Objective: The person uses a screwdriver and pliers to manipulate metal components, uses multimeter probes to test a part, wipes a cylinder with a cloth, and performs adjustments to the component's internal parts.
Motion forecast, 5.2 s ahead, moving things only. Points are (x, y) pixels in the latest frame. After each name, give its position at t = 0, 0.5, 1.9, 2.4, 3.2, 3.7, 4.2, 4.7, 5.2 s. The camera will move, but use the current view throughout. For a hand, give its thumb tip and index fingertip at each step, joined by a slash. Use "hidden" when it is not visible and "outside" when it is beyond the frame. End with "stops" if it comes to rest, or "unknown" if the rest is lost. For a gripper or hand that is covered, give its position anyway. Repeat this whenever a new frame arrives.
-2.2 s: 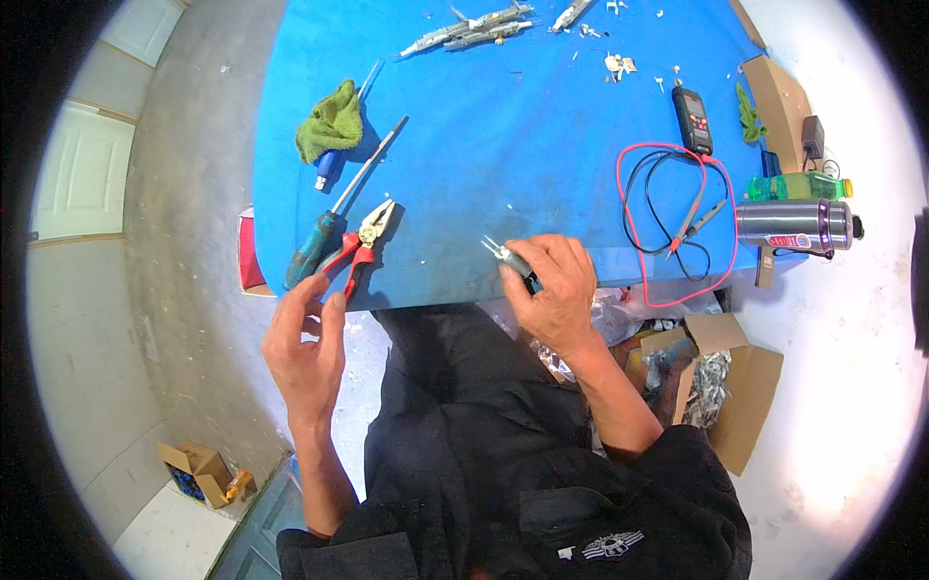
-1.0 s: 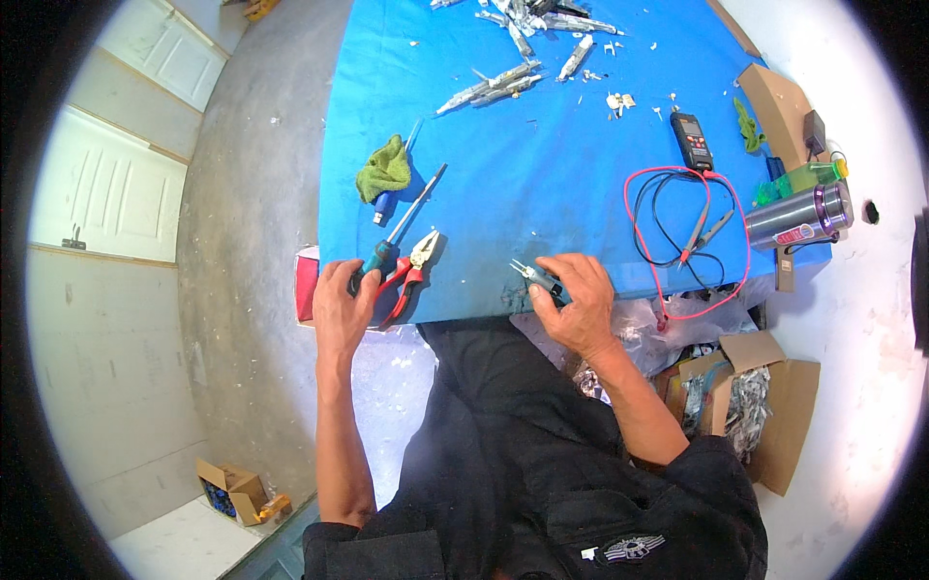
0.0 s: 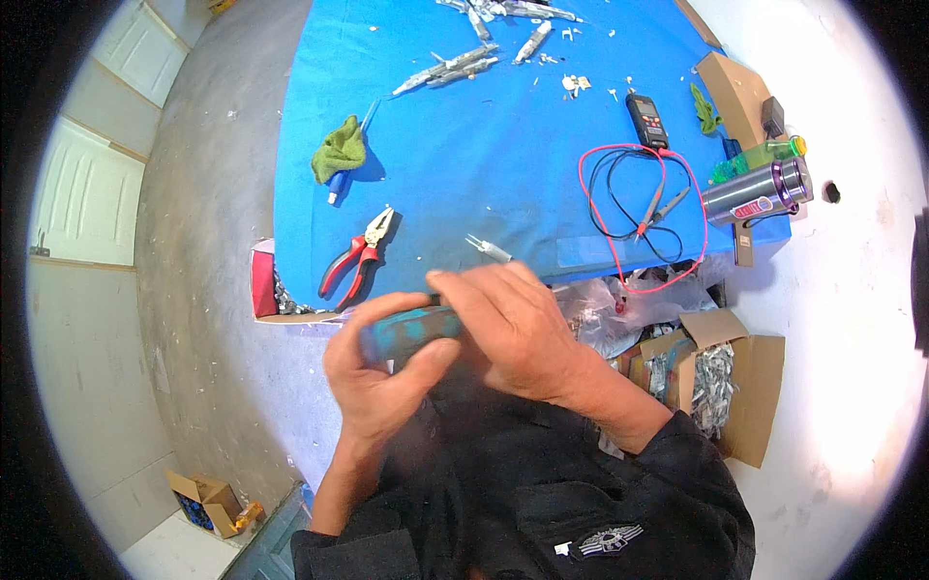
teal-handled screwdriver: (421, 329) (381, 289) (428, 254) (437, 257) (454, 224) (493, 221) (518, 191) (494, 193) (474, 211)
red and black pliers: (363, 251) (363, 251) (363, 251) (363, 251) (363, 251) (363, 251) (365, 252) (353, 189) (427, 212)
small metal cylinder: (495, 252) (496, 254) (493, 254) (492, 256) (531, 267) stops
left hand: (443, 345)/(409, 296) (369, 312)/(340, 273) (435, 273)/(421, 228) (451, 272)/(442, 227) (484, 244)/(466, 206) (375, 248)/(352, 203) (360, 289)/(333, 267) (349, 293)/(320, 195) (411, 287)/(369, 192)
right hand: (455, 333)/(441, 274) (495, 267)/(501, 236) (492, 263)/(489, 246) (491, 265)/(489, 249) (433, 272)/(448, 169) (439, 227)/(439, 196) (453, 199)/(456, 186) (443, 201)/(443, 193) (438, 218)/(435, 199)

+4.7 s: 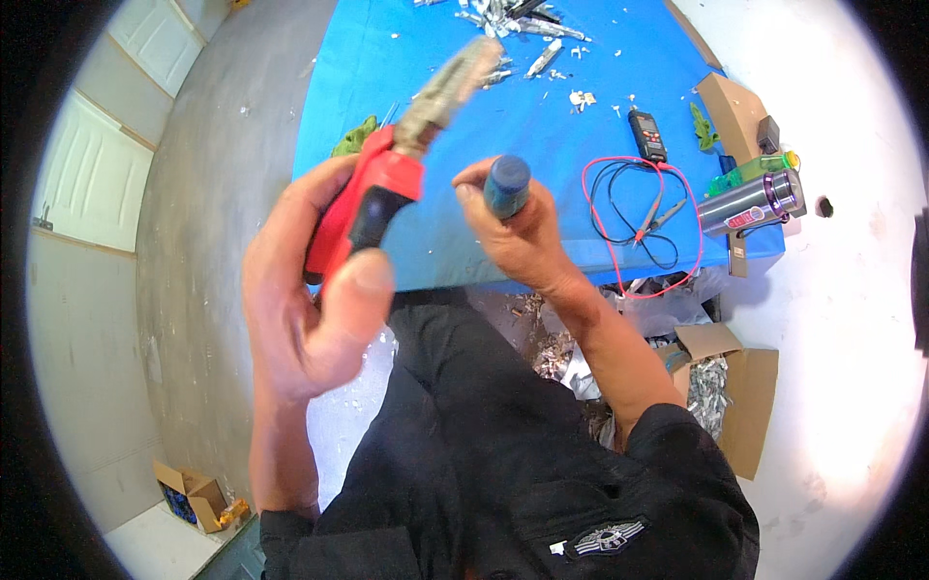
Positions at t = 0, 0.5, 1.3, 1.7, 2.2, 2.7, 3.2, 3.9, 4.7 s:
teal-handled screwdriver: (505, 190) (489, 207) (579, 174) (604, 202) (596, 206) (585, 212) (568, 221) stops
red and black pliers: (389, 167) (449, 195) (344, 194) (378, 244) (379, 263) (383, 263) (449, 225) (546, 237) (369, 244)
small metal cylinder: (537, 260) (537, 260) (537, 260) (537, 260) (537, 260) (537, 260) hidden hidden (539, 235)
left hand: (381, 253)/(359, 169) (432, 260)/(403, 171) (339, 251)/(311, 195) (378, 284)/(355, 247) (381, 300)/(358, 270) (385, 301)/(361, 269) (430, 316)/(380, 197) (480, 291)/(472, 201) (371, 265)/(349, 243)
right hand: (459, 194)/(460, 187) (454, 210)/(453, 191) (517, 173)/(521, 167) (539, 195)/(542, 186) (535, 198)/(537, 194) (527, 205)/(529, 202) (511, 220)/(513, 215) (506, 229)/(509, 214) (551, 236)/(567, 232)

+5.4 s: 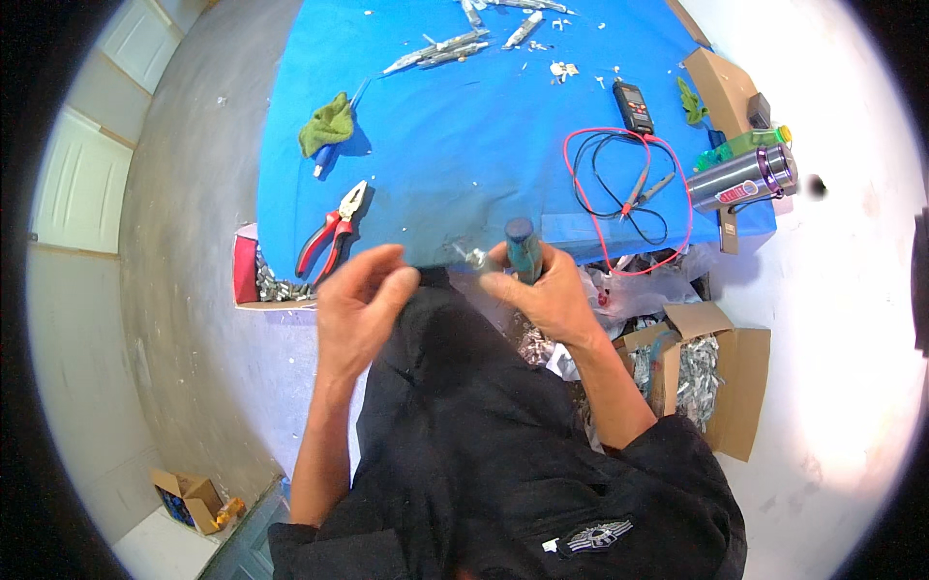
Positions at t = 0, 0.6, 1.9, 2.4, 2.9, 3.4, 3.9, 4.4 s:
teal-handled screwdriver: (524, 255) (493, 304) (524, 290) (536, 278) (525, 289) (523, 293) (483, 323) (485, 324)
small metal cylinder: (485, 262) (458, 311) (486, 300) (501, 285) (496, 294) (492, 304) (454, 337) (438, 349)
left hand: (405, 273)/(397, 254) (424, 306)/(425, 306) (342, 343)/(343, 342) (330, 387)/(331, 385) (354, 382)/(350, 374) (405, 372)/(399, 370) (422, 375)/(402, 339) (440, 365)/(432, 350)
right hand: (485, 282)/(494, 263) (462, 333)/(472, 302) (486, 316)/(489, 293) (505, 294)/(508, 283) (496, 302)/(503, 288) (496, 315)/(505, 292) (466, 347)/(467, 323) (468, 346)/(469, 326)

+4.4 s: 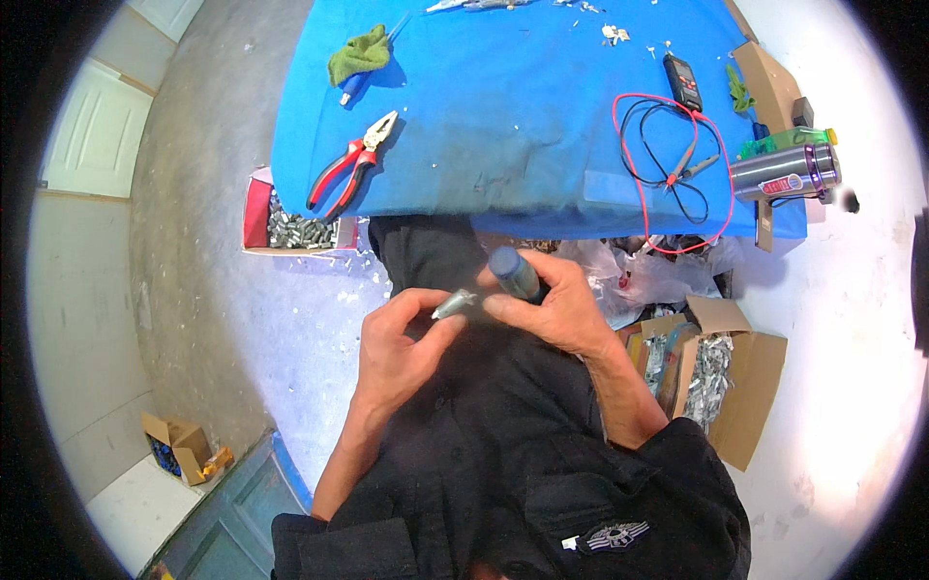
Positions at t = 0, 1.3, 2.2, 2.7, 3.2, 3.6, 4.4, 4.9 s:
teal-handled screwdriver: (515, 275) (543, 136) stops
small metal cylinder: (454, 303) (428, 284) (449, 322) (445, 312) (439, 321) (434, 336) (437, 320) (428, 330)
left hand: (455, 321)/(449, 303) (433, 303)/(426, 277) (426, 319)/(428, 305) (430, 325)/(430, 312) (426, 328)/(424, 321) (376, 312)/(372, 311) (378, 344)/(370, 332) (409, 337)/(409, 326)
right hand: (491, 300)/(494, 279) (437, 304)/(438, 271) (458, 311)/(432, 316) (450, 313)/(442, 334) (444, 326)/(442, 341) (448, 340)/(435, 336) (447, 319)/(420, 310) (432, 340)/(412, 326)

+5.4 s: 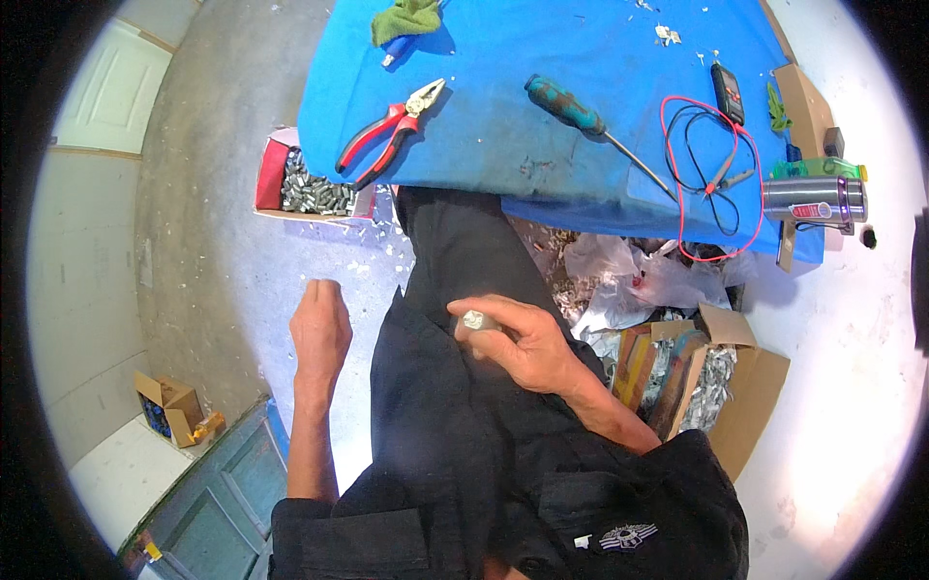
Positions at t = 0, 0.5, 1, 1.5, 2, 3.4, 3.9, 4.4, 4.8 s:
teal-handled screwdriver: (598, 128) (598, 128) (598, 128) (598, 128) (577, 54) (532, 3) stops
red and black pliers: (399, 120) (399, 120) (399, 120) (412, 117) (467, 108) (561, 106) (561, 110) stops
small metal cylinder: (475, 320) (473, 307) (578, 203) (602, 144) (584, 87) (627, 113) (616, 111) stops
left hand: (333, 298)/(336, 291) (376, 308)/(376, 303) (386, 206)/(370, 193) (394, 150)/(389, 144) (446, 145)/(443, 131) (532, 134)/(536, 119) (534, 136)/(535, 122) (541, 139)/(542, 119) (539, 144)/(538, 120)
right hand: (472, 339)/(453, 307) (467, 327)/(455, 294) (551, 225)/(562, 192) (578, 167)/(592, 149) (567, 116)/(575, 98) (607, 134)/(614, 112) stops

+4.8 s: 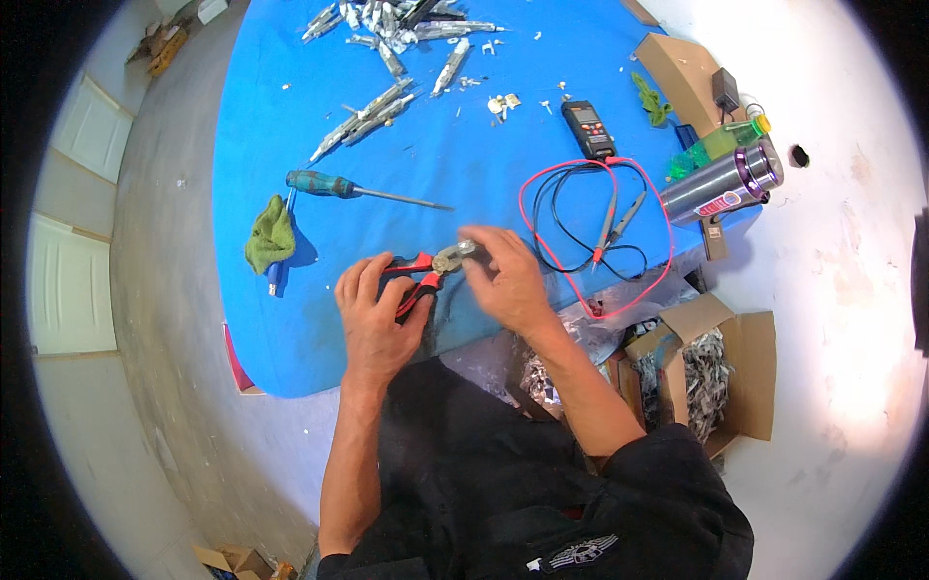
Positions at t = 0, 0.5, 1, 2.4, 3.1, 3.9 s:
red multimeter probe: (604, 233) (604, 233) (604, 233) (396, 198) (417, 194) (422, 196)
black multimeter probe: (627, 217) (627, 217) (624, 213) (570, 260) (547, 257) (544, 252)
left hand: (422, 301)/(410, 285) (416, 297)/(391, 271) (514, 314)/(502, 300) (397, 190)/(402, 189) (421, 193)/(425, 189) (427, 197)/(428, 192)
right hand: (473, 264)/(468, 233) (528, 248)/(527, 227) (617, 208)/(621, 225) (551, 256)/(545, 255) (534, 255)/(527, 258) (533, 249)/(529, 252)

